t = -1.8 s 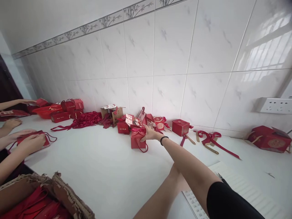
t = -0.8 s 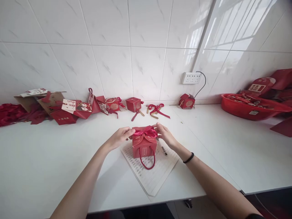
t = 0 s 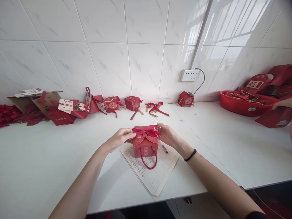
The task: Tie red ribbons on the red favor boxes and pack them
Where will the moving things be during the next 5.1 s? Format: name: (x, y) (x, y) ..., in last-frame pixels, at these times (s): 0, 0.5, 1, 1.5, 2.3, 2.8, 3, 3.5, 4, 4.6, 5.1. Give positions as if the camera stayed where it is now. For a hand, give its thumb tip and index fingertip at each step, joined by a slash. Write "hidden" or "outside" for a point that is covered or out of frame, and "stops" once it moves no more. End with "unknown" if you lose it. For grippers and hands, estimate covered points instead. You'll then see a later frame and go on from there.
left hand: (138, 133)/(135, 139) (136, 136)/(130, 141) (129, 140)/(123, 142) (138, 133)/(137, 133) (137, 130)/(135, 133) (136, 136)/(136, 129) (136, 133)/(134, 128) (135, 131)/(137, 130) (138, 133)/(138, 132) (140, 133)/(139, 129) (138, 134)/(138, 132)
right hand: (156, 124)/(156, 127) (155, 127)/(161, 129) (157, 127)/(161, 129) (151, 129)/(152, 131) (155, 127)/(155, 127) stops

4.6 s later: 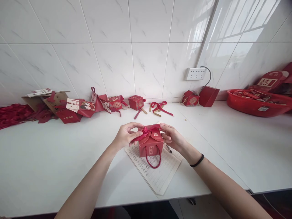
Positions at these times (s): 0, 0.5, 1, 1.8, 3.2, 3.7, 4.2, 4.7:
left hand: (144, 132)/(143, 128) (142, 132)/(142, 131) (142, 132)/(142, 133) (142, 128)/(142, 130) (141, 128)/(139, 127) (143, 129)/(137, 135) (140, 129)/(133, 135) (140, 128)/(134, 135)

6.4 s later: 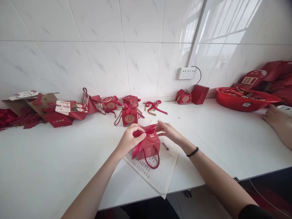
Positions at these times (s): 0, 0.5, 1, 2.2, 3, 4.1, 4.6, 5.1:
left hand: (146, 134)/(145, 134) (146, 133)/(145, 134) (147, 132)/(146, 135) (147, 132)/(147, 135) (147, 133)/(147, 136) (148, 133)/(148, 134) (140, 128)/(134, 136) (141, 129)/(134, 138)
right hand: (157, 119)/(154, 127) (156, 132)/(160, 136) (157, 136)/(166, 139) (160, 148)/(165, 159) (161, 152)/(163, 162) (156, 126)/(165, 136) (154, 127)/(160, 135) (153, 131)/(160, 134)

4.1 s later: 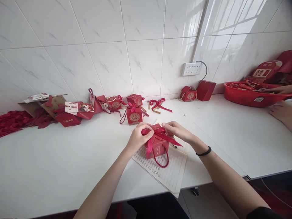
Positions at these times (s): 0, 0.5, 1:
left hand: (153, 131)/(153, 132) (145, 125)/(139, 134) (146, 126)/(140, 135)
right hand: (161, 123)/(171, 134) (159, 124)/(165, 133) (158, 128)/(165, 132)

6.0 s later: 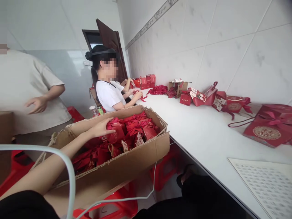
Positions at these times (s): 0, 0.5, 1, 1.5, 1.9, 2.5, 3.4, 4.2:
left hand: (114, 128)/(114, 119) (123, 138)/(122, 126) (176, 113)/(177, 107) outside outside outside stops

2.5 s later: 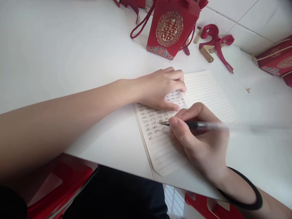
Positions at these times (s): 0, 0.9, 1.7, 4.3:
clear pen with black grip: (214, 126) (203, 138) (266, 125) hidden
right hand: (170, 118)/(180, 128) (167, 126)/(182, 145) (243, 96)/(224, 112) unknown

